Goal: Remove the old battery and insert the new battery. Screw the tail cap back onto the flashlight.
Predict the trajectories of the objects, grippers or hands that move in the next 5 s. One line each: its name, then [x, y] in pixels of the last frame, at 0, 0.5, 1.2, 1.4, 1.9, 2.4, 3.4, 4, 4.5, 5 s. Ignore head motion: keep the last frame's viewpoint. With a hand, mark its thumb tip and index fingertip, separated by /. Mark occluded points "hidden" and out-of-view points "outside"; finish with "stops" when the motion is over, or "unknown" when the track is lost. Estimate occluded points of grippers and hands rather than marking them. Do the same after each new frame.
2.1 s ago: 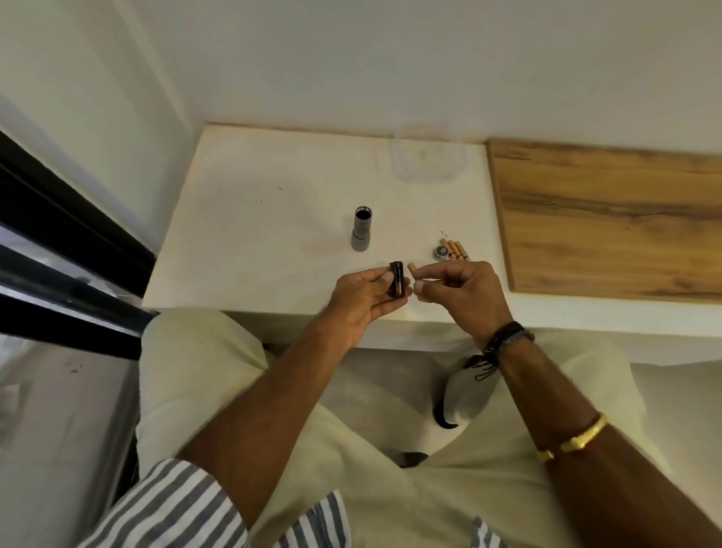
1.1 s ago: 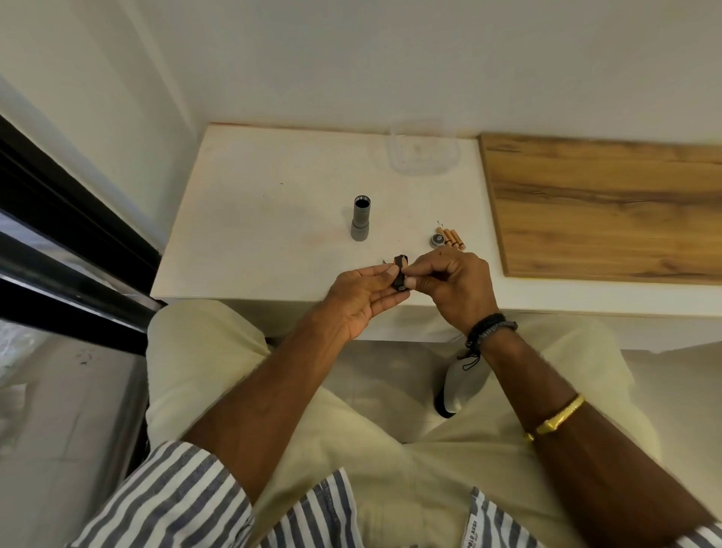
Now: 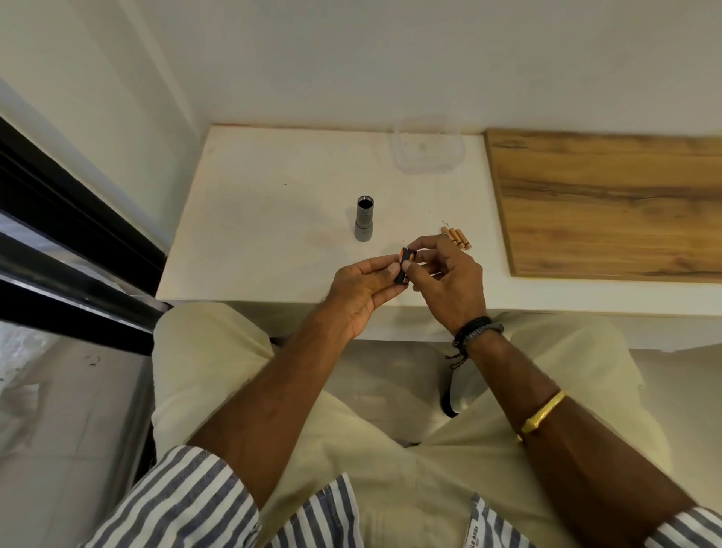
grey metal flashlight: [364, 219] [364, 219] [373, 229] [380, 243] [386, 258] [385, 255] [385, 255] [384, 261] stops
black battery holder with batteries: [406, 266] [400, 254] [424, 234] [424, 230] [411, 242] hidden hidden hidden hidden hidden
round flashlight tail cap: [441, 239] [441, 239] [441, 239] [441, 239] [441, 239] [441, 239] [417, 243] [406, 257] stops
left hand: [397, 269]/[399, 262] [361, 235]/[349, 225] [383, 238]/[376, 229] [386, 252]/[382, 233] [394, 266]/[391, 241] [390, 263]/[385, 243] [387, 264]/[383, 242] [387, 272]/[380, 248] [383, 269]/[382, 253] [378, 267]/[379, 253]
right hand: [408, 260]/[412, 246] [407, 253]/[411, 238] [436, 234]/[437, 230] [440, 231]/[440, 226] [420, 247]/[425, 241] [457, 244]/[454, 238] [414, 250]/[417, 237] [404, 268]/[404, 247] stops

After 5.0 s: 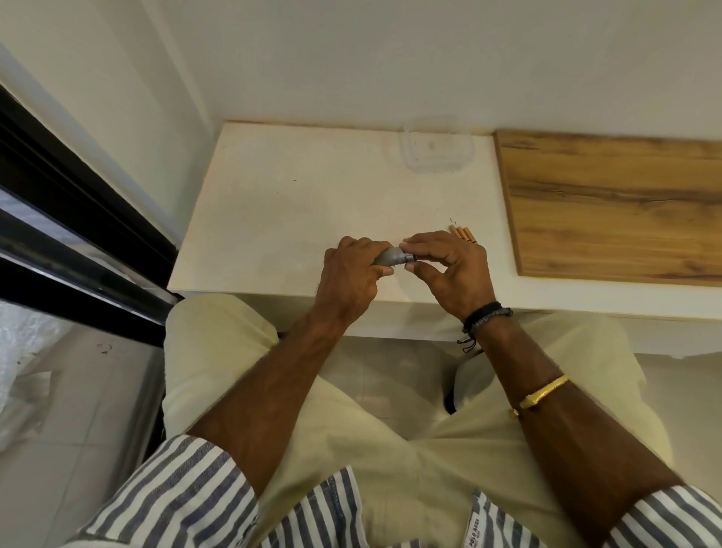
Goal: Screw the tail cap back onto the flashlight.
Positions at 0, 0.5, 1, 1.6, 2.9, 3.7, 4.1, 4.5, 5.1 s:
left hand: [385, 263]/[387, 249] [385, 266]/[387, 253] [393, 266]/[394, 253] [394, 269]/[395, 256] [394, 267]/[394, 255] [395, 272]/[394, 259] [397, 272]/[397, 259] [402, 275]/[400, 264] [402, 268]/[401, 250]
right hand: [413, 262]/[407, 244] [409, 264]/[407, 245] [421, 236]/[411, 260] [418, 240]/[413, 266] [409, 263]/[410, 244] [417, 257]/[413, 257] [419, 250]/[416, 248] [418, 251]/[422, 267] [420, 238]/[425, 273]

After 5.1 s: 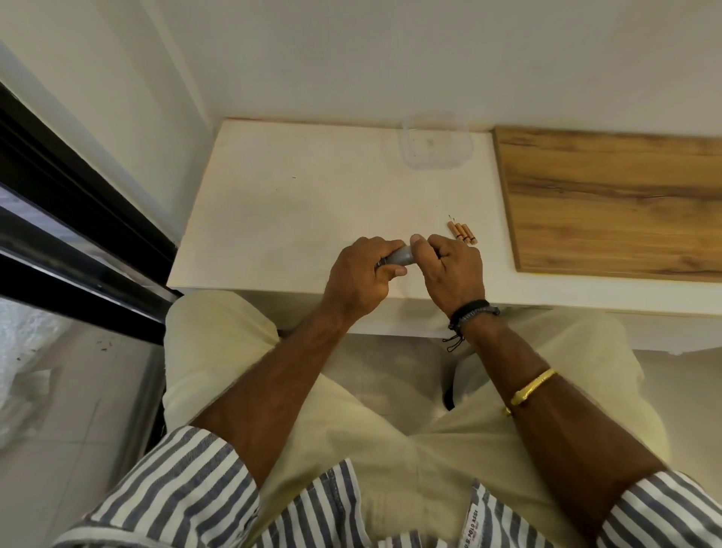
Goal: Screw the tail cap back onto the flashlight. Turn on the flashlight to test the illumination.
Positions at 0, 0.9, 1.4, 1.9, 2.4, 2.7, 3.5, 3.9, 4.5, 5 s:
grey metal flashlight: [399, 256] [439, 255] [440, 255] [441, 256] [440, 256] [428, 257] [446, 215] [456, 220] [450, 248] [452, 253]
round flashlight tail cap: hidden [470, 243] [476, 248] [476, 250] [476, 249] [476, 242] [476, 225] [474, 230] [482, 240] [488, 248]
left hand: [401, 264]/[400, 246] [361, 217]/[376, 233] [324, 214]/[366, 229] [323, 213]/[368, 228] [325, 212]/[370, 229] [325, 212]/[368, 229] [302, 214]/[343, 220] [304, 214]/[344, 221] [319, 213]/[362, 231] [320, 216]/[363, 232]
right hand: [419, 234]/[424, 268] [466, 238]/[450, 231] [470, 244]/[455, 236] [469, 246]/[456, 242] [472, 243]/[454, 239] [439, 238]/[442, 235] [440, 218]/[449, 203] [444, 221]/[452, 206] [477, 221]/[472, 226] [485, 243]/[472, 237]

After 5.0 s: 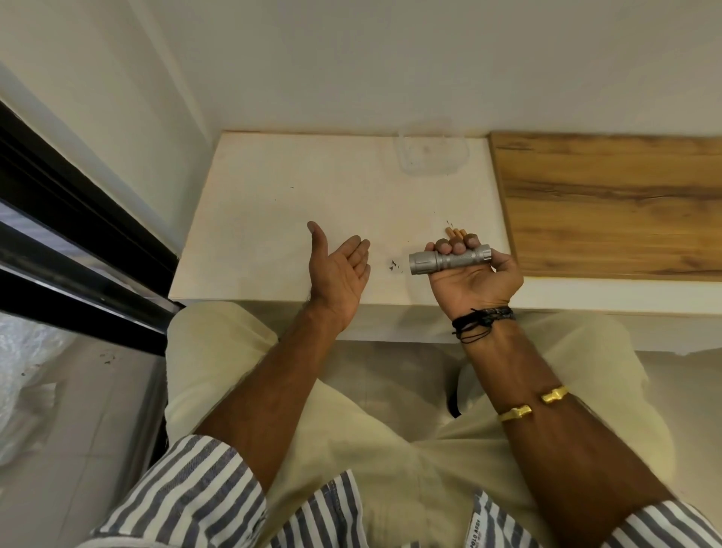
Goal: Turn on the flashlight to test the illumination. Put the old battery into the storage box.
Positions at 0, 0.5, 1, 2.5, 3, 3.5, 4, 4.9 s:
grey metal flashlight: [449, 260] [426, 259] [397, 241] [353, 120] stops
round flashlight tail cap: [485, 254] [454, 234] [406, 229] [353, 105] [354, 98] stops
left hand: [318, 226]/[361, 240] [399, 274]/[392, 248] [391, 263]/[383, 248] [355, 136]/[350, 126] [355, 131]/[351, 119] [352, 139]/[342, 131] [430, 215]/[427, 200] [442, 239]/[446, 238]
right hand: [482, 249]/[469, 243] [435, 237]/[431, 230] [390, 243]/[394, 223] [349, 126]/[356, 108] [352, 121]/[358, 103] [381, 129]/[385, 118] [458, 196]/[461, 188] [458, 245]/[463, 240]

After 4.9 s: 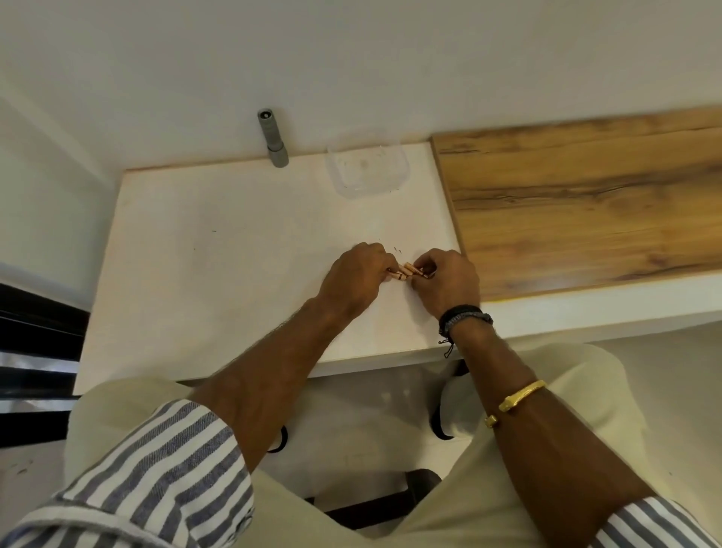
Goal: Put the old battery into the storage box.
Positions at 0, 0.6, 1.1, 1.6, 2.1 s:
copper-colored battery: [396, 275] [387, 271] [369, 170] [361, 164] [351, 172]
pair of copper-colored batteries: [412, 270] [399, 263] [377, 156] [367, 155] [364, 160]
left hand: [390, 271]/[395, 268] [378, 270]/[381, 266] [363, 164]/[364, 160] [345, 157]/[357, 154] [331, 164]/[324, 163]
right hand: [409, 274]/[414, 268] [404, 263]/[404, 262] [386, 157]/[384, 154] [379, 150]/[373, 144] [402, 152]/[398, 139]

